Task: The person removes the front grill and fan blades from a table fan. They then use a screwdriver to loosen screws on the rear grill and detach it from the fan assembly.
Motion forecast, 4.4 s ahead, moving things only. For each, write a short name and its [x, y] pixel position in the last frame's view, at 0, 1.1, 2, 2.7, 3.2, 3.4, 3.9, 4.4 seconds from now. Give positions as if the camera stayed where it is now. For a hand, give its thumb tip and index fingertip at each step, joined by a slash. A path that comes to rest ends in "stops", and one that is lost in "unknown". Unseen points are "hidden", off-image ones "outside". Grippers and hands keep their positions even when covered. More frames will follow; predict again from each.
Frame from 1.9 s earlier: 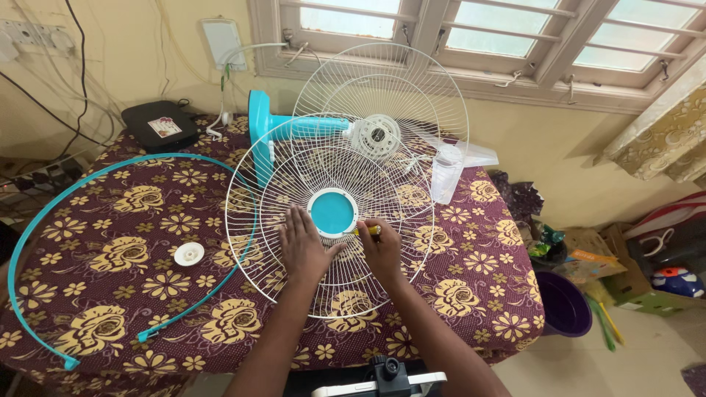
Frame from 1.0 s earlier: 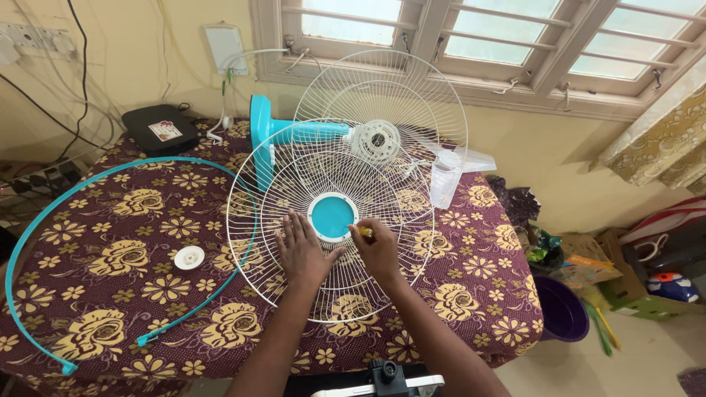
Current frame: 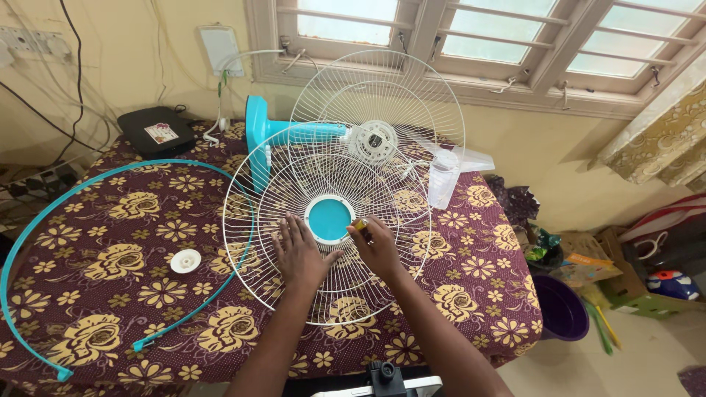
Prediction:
left hand: [344, 251]/[294, 214] [340, 253]/[335, 241] stops
right hand: [350, 230]/[352, 232] [349, 231]/[351, 218] [346, 233]/[354, 222] [351, 228]/[356, 218] [348, 233]/[347, 217] [343, 239]/[348, 218] [347, 232]/[355, 219] [346, 234]/[350, 223]

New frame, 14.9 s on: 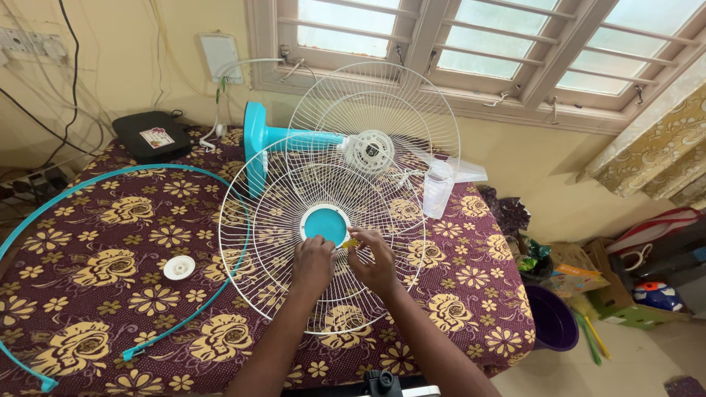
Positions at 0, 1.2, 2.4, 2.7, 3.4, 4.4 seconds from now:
yellow-handled screwdriver: [350, 243] [349, 242] [350, 244] [350, 244] [364, 231] [359, 245]
left hand: [335, 256]/[331, 250] [335, 248]/[334, 251] [333, 249]/[333, 250] [337, 247]/[334, 247] [336, 246]/[334, 241] [345, 248]/[340, 234]
right hand: [347, 246]/[353, 235] [346, 244]/[352, 236] [343, 246]/[348, 235] [346, 246]/[351, 235] [369, 224]/[369, 214] [341, 243]/[340, 248]

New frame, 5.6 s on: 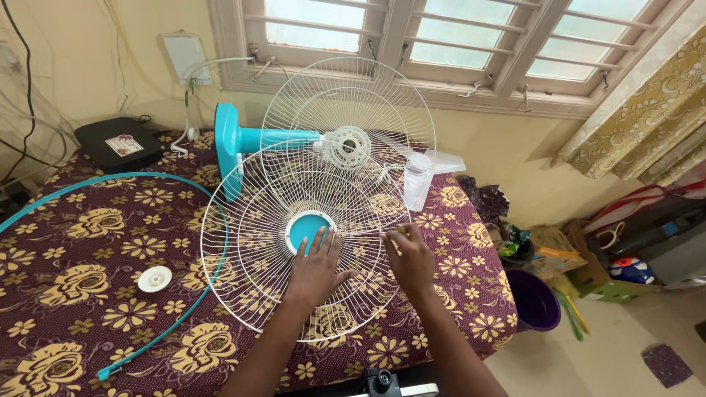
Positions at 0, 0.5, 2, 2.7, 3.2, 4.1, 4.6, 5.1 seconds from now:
yellow-handled screwdriver: [386, 232] [436, 242] [433, 246] [462, 197] [324, 209] [306, 229] stops
left hand: [356, 272]/[339, 233] [381, 272]/[364, 232] [421, 293]/[404, 240] [311, 243]/[288, 216] [302, 253]/[272, 232] stops
right hand: [382, 236]/[388, 236] [425, 238]/[428, 243] [416, 252]/[426, 252] [460, 207]/[459, 191] [316, 209]/[328, 190] [301, 232]/[313, 221] [299, 233]/[310, 222] [293, 232]/[299, 217]

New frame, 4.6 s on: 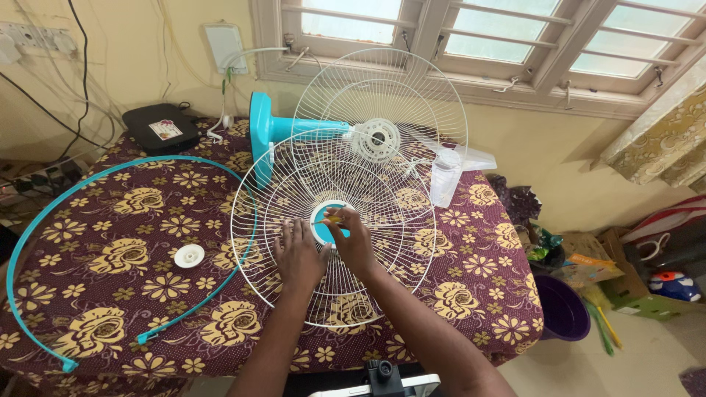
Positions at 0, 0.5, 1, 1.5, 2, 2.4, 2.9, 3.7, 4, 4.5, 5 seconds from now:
white wire fan grill with teal center cap: [334, 225] [335, 224] [335, 225] [334, 226] [333, 225] [334, 221] [344, 199] [347, 209] [344, 213] [348, 239] [346, 244]
yellow-handled screwdriver: [331, 221] [331, 219] [327, 221] [323, 225] [327, 223] [329, 216] [344, 201] [356, 197] [357, 204] [352, 223] [344, 224]
left hand: [329, 246]/[301, 220] [330, 245]/[303, 219] [328, 246]/[305, 220] [323, 242]/[300, 215] [259, 224]/[219, 220] [232, 228]/[235, 219] [236, 206]/[241, 200] [249, 214]/[250, 202] [242, 225]/[244, 215] [246, 241]/[249, 230] [284, 232]/[248, 207]
right hand: [326, 223]/[337, 213] [321, 223]/[327, 207] [316, 224]/[323, 210] [318, 227]/[321, 207] [322, 225]/[327, 211] [328, 218]/[333, 202] [342, 204]/[347, 193] [358, 198]/[360, 191] [357, 203]/[360, 196] [351, 218]/[352, 211] [338, 221]/[340, 212]

